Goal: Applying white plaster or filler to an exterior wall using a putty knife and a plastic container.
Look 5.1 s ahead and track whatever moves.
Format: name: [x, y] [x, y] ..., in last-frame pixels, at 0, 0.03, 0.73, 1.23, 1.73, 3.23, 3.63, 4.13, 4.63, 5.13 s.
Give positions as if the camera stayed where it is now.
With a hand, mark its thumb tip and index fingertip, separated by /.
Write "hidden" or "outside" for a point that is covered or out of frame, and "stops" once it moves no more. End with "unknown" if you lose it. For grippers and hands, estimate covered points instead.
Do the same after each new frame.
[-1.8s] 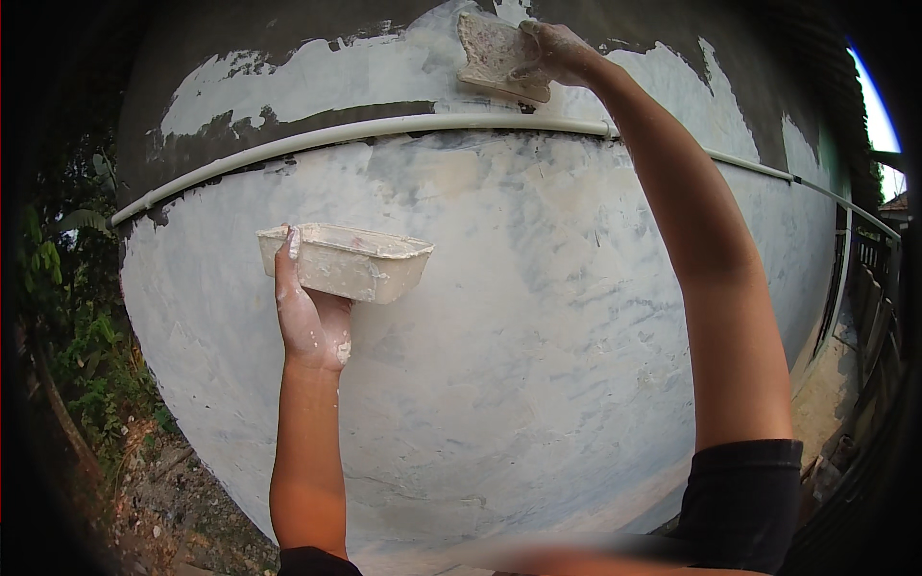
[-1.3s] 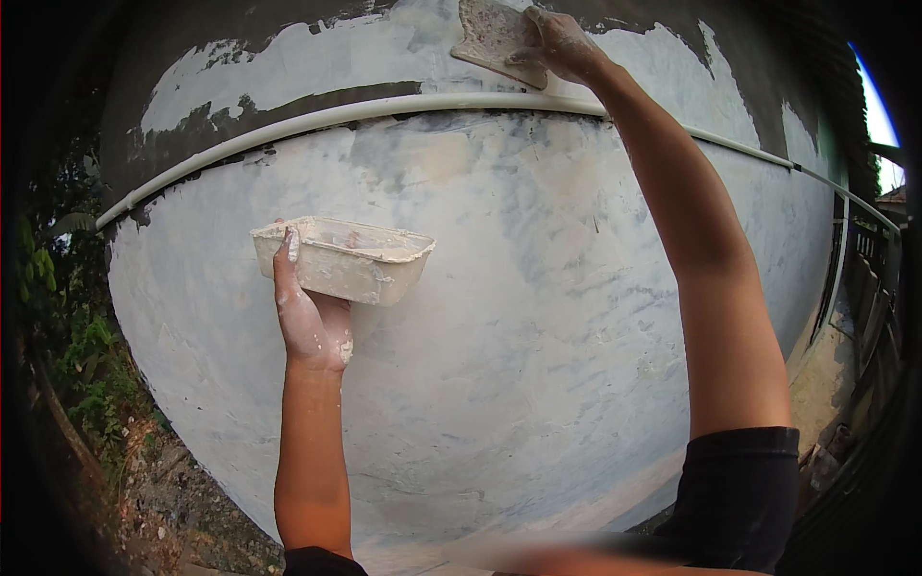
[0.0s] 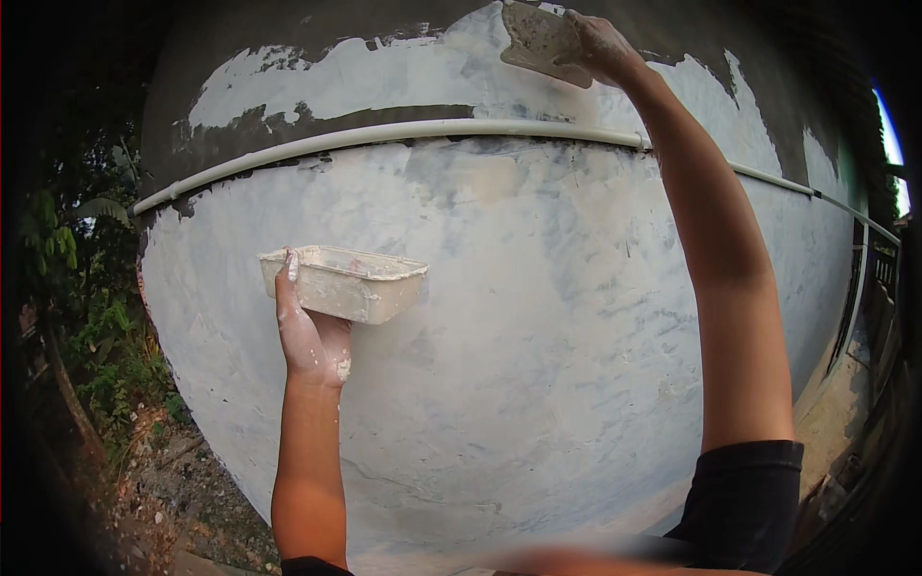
plastic tub of white plaster: [346, 282] [338, 281] [343, 279] [347, 294] [365, 428] [363, 479] [361, 476] [411, 482] [372, 474] [404, 480]
plaster-covered red putty scraper: [545, 45] [532, 42] [508, 47] [599, 52] [463, 378] [438, 474] [440, 492] [443, 488] [446, 483] [448, 455]
left hand: [283, 256]/[307, 242] [277, 257]/[302, 242] [283, 255]/[309, 241] [287, 267]/[315, 251] [307, 426]/[326, 398] [338, 496]/[329, 461] [339, 496]/[316, 457] [400, 512]/[355, 472] [352, 500]/[332, 463] [387, 507]/[355, 464]
right hand: [552, 57]/[560, 23] [539, 59]/[548, 25] [518, 56]/[534, 31] [601, 64]/[631, 50] [478, 383]/[443, 384] [457, 478]/[434, 483] [453, 492]/[432, 500] [445, 484]/[427, 483] [456, 479]/[429, 487] [451, 463]/[429, 462]

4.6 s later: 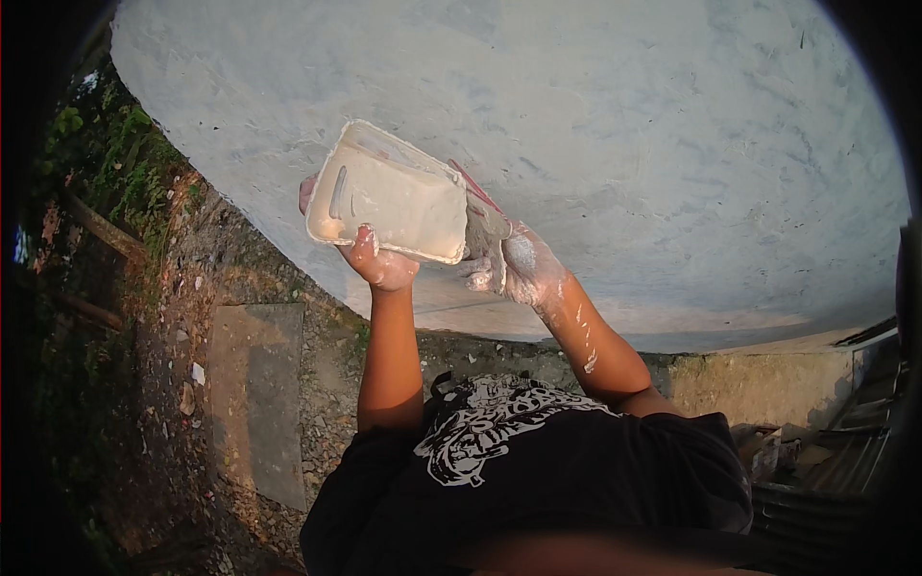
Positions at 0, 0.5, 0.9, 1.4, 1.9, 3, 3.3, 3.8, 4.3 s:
plastic tub of white plaster: [388, 194] [425, 206] [398, 201] [403, 217] [325, 240] [378, 197] [387, 197] [381, 201] [374, 197]
plaster-covered red putty scraper: [483, 216] [494, 180] [485, 203] [483, 171] [482, 188] [495, 212] [497, 201] [520, 185] [494, 212]
left hand: [354, 232]/[339, 180] [393, 247]/[363, 182] [360, 239]/[355, 185] [363, 268]/[344, 198] [276, 282]/[284, 225] [324, 219]/[338, 176] [331, 216]/[348, 177] [330, 223]/[343, 185] [322, 217]/[335, 179]
right hand: [496, 213]/[460, 217] [495, 191]/[467, 184] [489, 200]/[461, 196] [478, 194]/[455, 188] [480, 201]/[489, 180] [488, 235]/[485, 194] [493, 214]/[491, 191] [497, 207]/[501, 202] [490, 222]/[485, 194]

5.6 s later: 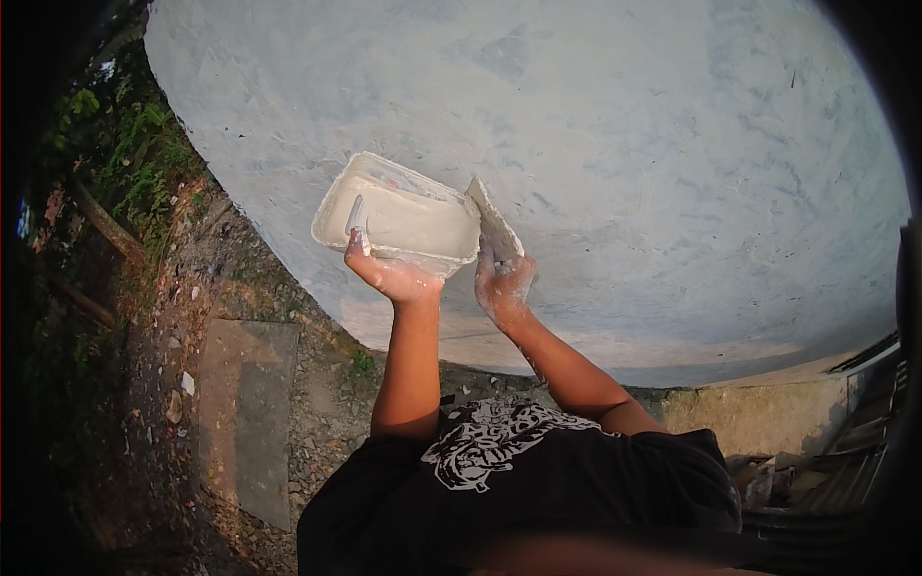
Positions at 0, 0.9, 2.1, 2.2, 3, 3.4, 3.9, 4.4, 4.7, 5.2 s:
plastic tub of white plaster: [396, 215] [414, 249] [420, 245] [403, 241] [417, 243] [432, 244] [439, 252] [450, 255] [435, 254] [448, 253]
plaster-covered red putty scraper: [494, 220] [534, 214] [472, 242] [464, 262] [498, 241] [484, 233] [467, 209] [454, 208] [457, 213] [449, 212]
left hand: [353, 229]/[364, 190] [355, 247]/[379, 220] [367, 232]/[391, 207] [356, 233]/[379, 208] [368, 231]/[396, 206] [380, 227]/[412, 203] [390, 228]/[424, 204] [393, 231]/[425, 209] [383, 235]/[419, 208] [385, 235]/[425, 205]
right hand: [486, 242]/[484, 227] [545, 224]/[574, 162] [513, 262]/[484, 233] [513, 278]/[477, 254] [531, 237]/[522, 214] [513, 237]/[517, 219] [504, 207]/[500, 212] [488, 224]/[487, 203] [491, 227]/[485, 203] [479, 221]/[474, 199]

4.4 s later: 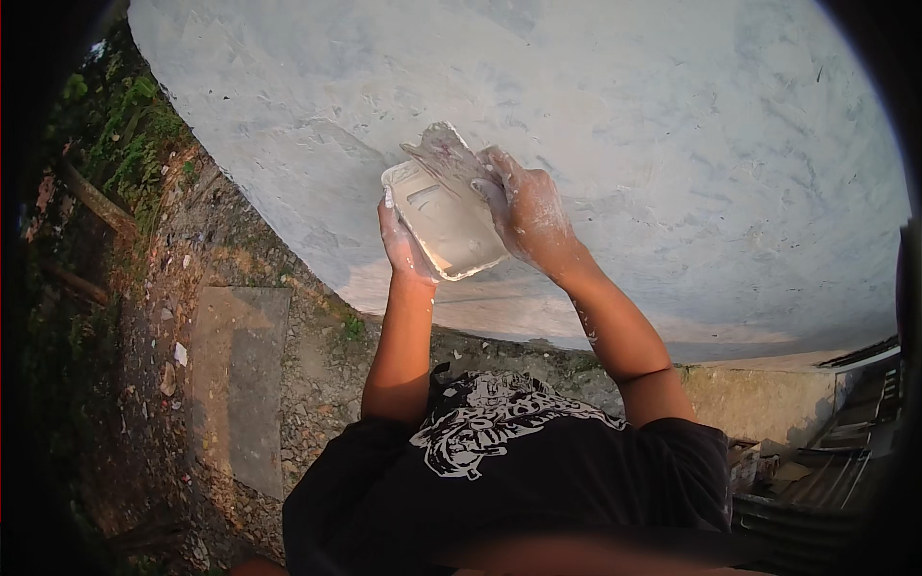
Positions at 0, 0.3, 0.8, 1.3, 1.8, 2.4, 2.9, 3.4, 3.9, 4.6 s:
plastic tub of white plaster: [445, 217] [430, 216] [444, 215] [432, 208] [436, 213] [437, 203] [449, 183] [476, 182] [489, 180] [490, 186]
plaster-covered red putty scraper: [452, 167] [455, 173] [446, 172] [453, 168] [402, 177] [426, 168] [444, 188] [486, 132] [502, 137] [527, 142]
left hand: [385, 191]/[421, 168] [374, 195]/[413, 167] [377, 195]/[421, 164] [368, 194]/[405, 161] [369, 187]/[411, 157] [369, 173]/[411, 141] [388, 168]/[429, 134] [412, 154]/[454, 125] [432, 153]/[475, 127] [425, 162]/[469, 130]
right hand: [488, 186]/[488, 163] [491, 189]/[485, 163] [479, 182]/[474, 158] [472, 185]/[470, 160] [448, 188]/[436, 177] [446, 173]/[443, 154] [463, 196]/[464, 169] [514, 151]/[512, 124] [526, 161]/[523, 130] [537, 157]/[540, 137]

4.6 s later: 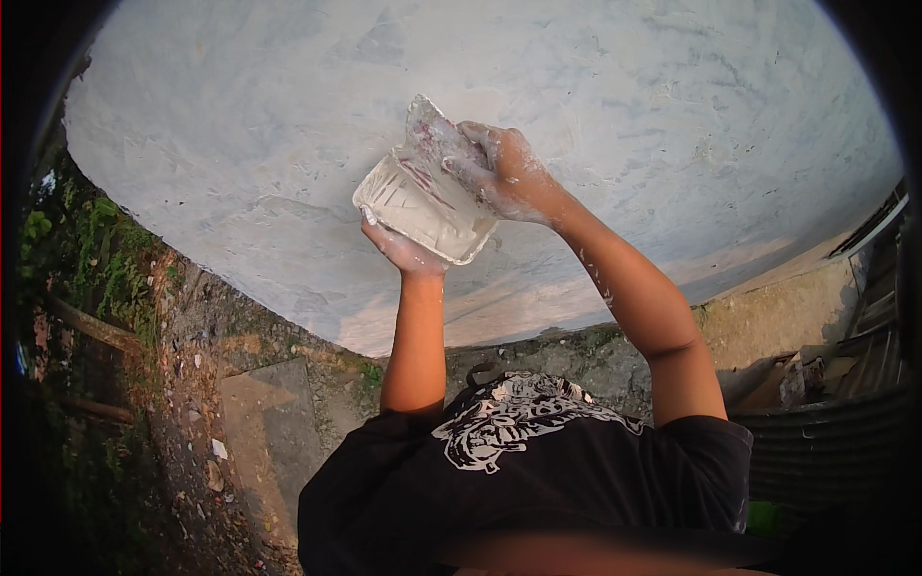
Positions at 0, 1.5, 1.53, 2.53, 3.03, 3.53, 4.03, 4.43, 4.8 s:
plastic tub of white plaster: [428, 206] [436, 217] [435, 215] [314, 47] outside outside [229, 2] [238, 2] [226, 14]
plaster-covered red putty scraper: [439, 156] [483, 148] [488, 149] outside hidden hidden hidden hidden hidden
left hand: [363, 205]/[393, 163] [369, 204]/[411, 166] [364, 202]/[407, 163] [208, 64]/[268, 7] outside outside [117, 53]/outside [123, 47]/outside [105, 71]/outside
right hand: [451, 166]/[451, 147] [480, 140]/[483, 114] [486, 139]/[490, 113] outside unknown

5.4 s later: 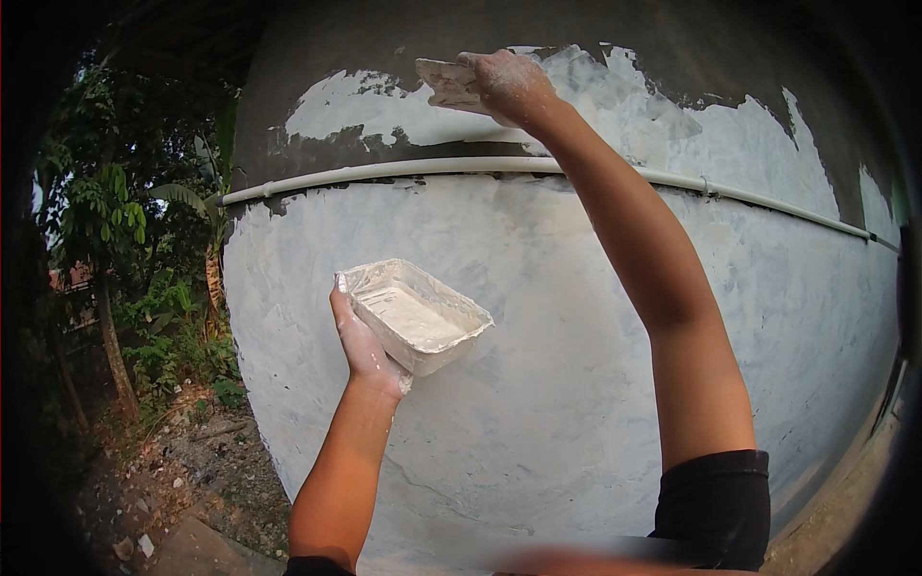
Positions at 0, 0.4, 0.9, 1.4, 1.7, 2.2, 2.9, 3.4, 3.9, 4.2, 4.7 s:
plastic tub of white plaster: [427, 309] [435, 309] [443, 300] [436, 303] [450, 296] [450, 293] [441, 293] [424, 287] [400, 290] stops
plaster-covered red putty scraper: [461, 85] [461, 126] [466, 114] [485, 75] [553, 85] [521, 85] [496, 126] [493, 113] [509, 116] [488, 112] [499, 116]
right hand: [475, 92]/[467, 80] [451, 116]/[438, 95] [475, 122]/[463, 79] [498, 60]/[491, 46] [555, 64]/[557, 68] [551, 71]/[551, 68] [506, 107]/[503, 100] [507, 104]/[507, 88] [523, 107]/[519, 87] [512, 108]/[513, 87] [513, 110]/[513, 94]

